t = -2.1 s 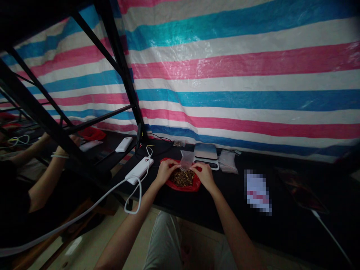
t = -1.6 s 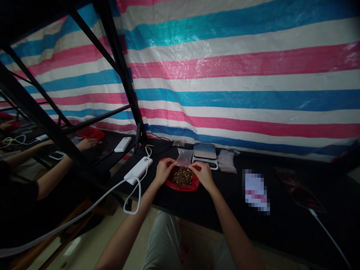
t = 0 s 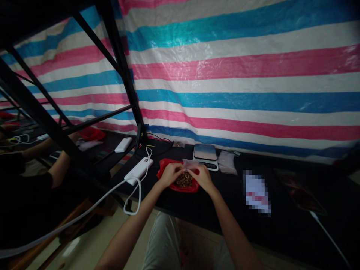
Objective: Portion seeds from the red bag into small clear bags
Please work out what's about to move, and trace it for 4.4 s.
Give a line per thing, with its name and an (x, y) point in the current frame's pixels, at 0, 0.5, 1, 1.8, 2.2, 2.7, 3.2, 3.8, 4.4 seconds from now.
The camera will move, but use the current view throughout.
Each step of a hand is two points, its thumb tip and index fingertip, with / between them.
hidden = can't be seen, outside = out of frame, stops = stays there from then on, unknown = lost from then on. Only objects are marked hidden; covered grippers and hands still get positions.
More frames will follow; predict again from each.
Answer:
small clear zip bag: (190, 164) (190, 163) (190, 168) (194, 176) (194, 175) (194, 178) (194, 180) (193, 181) (193, 183)
left hand: (185, 170)/(184, 171) (185, 170)/(183, 172) (187, 170)/(185, 175) (188, 180)/(185, 187) (199, 177)/(195, 174) (200, 179)/(200, 178) (199, 179)/(200, 178) (197, 179)/(198, 180) (200, 181)/(199, 182)
right hand: (189, 170)/(189, 170) (188, 170)/(188, 169) (188, 170)/(188, 173) (196, 164)/(194, 164) (195, 165)/(194, 164) (194, 166)/(192, 166) (193, 166)/(191, 167) stops

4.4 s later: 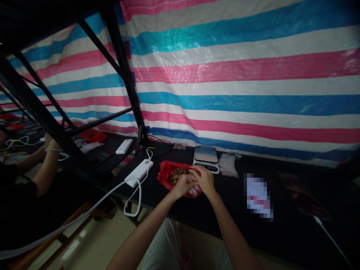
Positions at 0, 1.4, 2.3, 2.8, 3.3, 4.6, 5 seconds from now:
small clear zip bag: (193, 185) (194, 185) (190, 180) (199, 180) (228, 161) (227, 164) (227, 164)
left hand: (200, 183)/(200, 184) (197, 190)/(199, 191) (190, 186)/(192, 181) (195, 180)/(195, 170) (154, 162)/(156, 159) (156, 167)/(160, 166) (154, 167)/(159, 166)
right hand: (192, 170)/(190, 168) (192, 169)/(192, 172) (195, 168)/(194, 173) (201, 177)/(201, 180) (232, 159)/(233, 160) (182, 149)/(178, 149) (180, 150)/(178, 151)

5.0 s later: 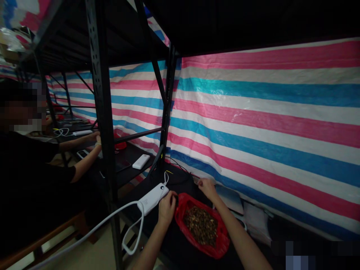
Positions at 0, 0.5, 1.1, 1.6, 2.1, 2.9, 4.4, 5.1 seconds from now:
small clear zip bag: (196, 181) (210, 192) (214, 199) (215, 205) (215, 201) (218, 206) (220, 207) (216, 198)
left hand: (172, 197)/(176, 196) (213, 197)/(210, 198) (215, 197)/(213, 199) (215, 199)/(213, 204) (215, 200)/(215, 203) (217, 204)/(215, 209) (220, 208)/(217, 216) (207, 189)/(207, 193)
right hand: (200, 184)/(197, 184) (212, 193)/(210, 191) (213, 201)/(211, 194) (214, 203)/(211, 201) (215, 203)/(213, 197) (220, 204)/(215, 202) (219, 202)/(216, 201) (224, 201)/(223, 201)

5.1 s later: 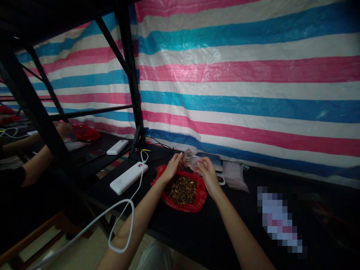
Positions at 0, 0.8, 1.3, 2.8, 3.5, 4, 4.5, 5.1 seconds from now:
small clear zip bag: (191, 160) (184, 164) (186, 166) (186, 163) (195, 163) (194, 163) (186, 167) (187, 167)
left hand: (183, 154)/(185, 159) (182, 155)/(181, 154) (185, 158)/(186, 154) (180, 154)/(186, 151) (191, 162)/(192, 163) (189, 160)/(189, 163) (181, 154)/(183, 155) (182, 155)/(183, 157)
right hand: (198, 161)/(200, 163) (192, 177)/(187, 164) (188, 169)/(185, 164) (194, 162)/(190, 160) (204, 158)/(200, 158) (200, 161)/(197, 161) (192, 168)/(189, 168) (192, 168)/(189, 168)

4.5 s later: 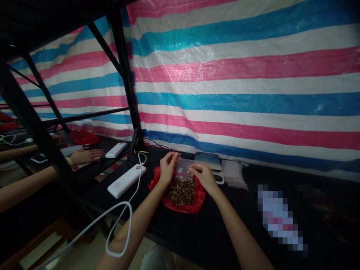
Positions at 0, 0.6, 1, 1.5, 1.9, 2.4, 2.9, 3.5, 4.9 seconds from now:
small clear zip bag: (184, 168) (185, 167) (184, 167) (191, 168) (194, 159) (194, 159) (191, 157) (191, 157) (188, 161)
left hand: (177, 154)/(180, 155) (179, 156)/(180, 157) (178, 155)/(178, 157) (185, 161)/(185, 158) (187, 163)/(184, 164) (189, 166)/(187, 166) (184, 163)/(185, 164) (184, 162)/(184, 165) (188, 164)/(186, 168)
right hand: (190, 168)/(187, 168) (189, 168)/(186, 168) (189, 166)/(187, 163) (200, 158)/(196, 158) (196, 160)/(194, 157) (196, 162)/(194, 162) (195, 165)/(194, 166) (196, 165)/(194, 168) (192, 165)/(194, 164)

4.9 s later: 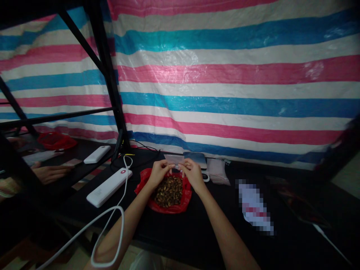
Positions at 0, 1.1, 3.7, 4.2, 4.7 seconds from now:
small clear zip bag: (174, 161) (211, 169) (224, 175) stops
red plastic bag of seeds: (168, 192) (168, 192) (168, 192) (168, 192) (162, 183)
left hand: (175, 164)/(174, 168) (162, 158)/(166, 158) (162, 134)/(166, 134) (157, 144)/(160, 142) (153, 191)/(145, 185)
right hand: (179, 164)/(180, 164) (214, 166)/(210, 157) (147, 267)/(129, 269) outside/(160, 253) (173, 208)/(175, 190)

